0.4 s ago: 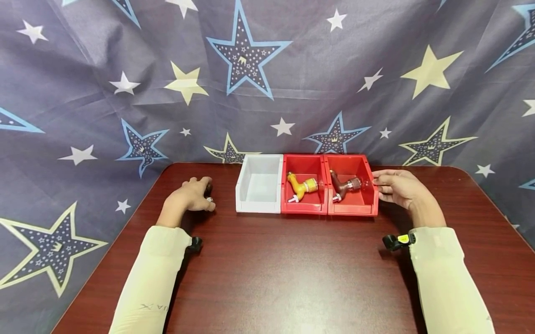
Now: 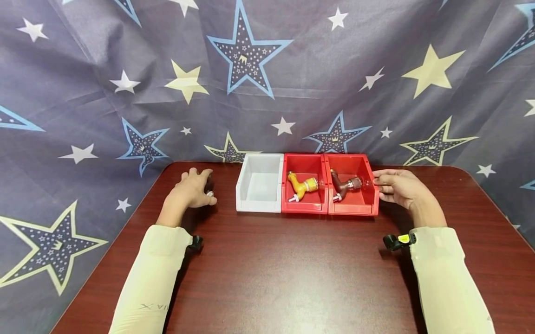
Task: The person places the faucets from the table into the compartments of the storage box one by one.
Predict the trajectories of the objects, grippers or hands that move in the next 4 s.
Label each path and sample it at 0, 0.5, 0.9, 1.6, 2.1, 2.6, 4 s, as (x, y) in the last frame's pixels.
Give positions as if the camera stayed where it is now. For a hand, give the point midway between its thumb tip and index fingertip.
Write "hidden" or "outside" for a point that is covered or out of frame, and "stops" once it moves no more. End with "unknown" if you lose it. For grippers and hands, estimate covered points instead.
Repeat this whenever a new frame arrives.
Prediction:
small dark faucet with white tip: (209, 192) (211, 184) (217, 172) (257, 170) (267, 181) (269, 185) (271, 188)
left hand: (207, 184) (210, 174) (217, 162) (256, 158) (266, 170) (266, 179) (267, 182)

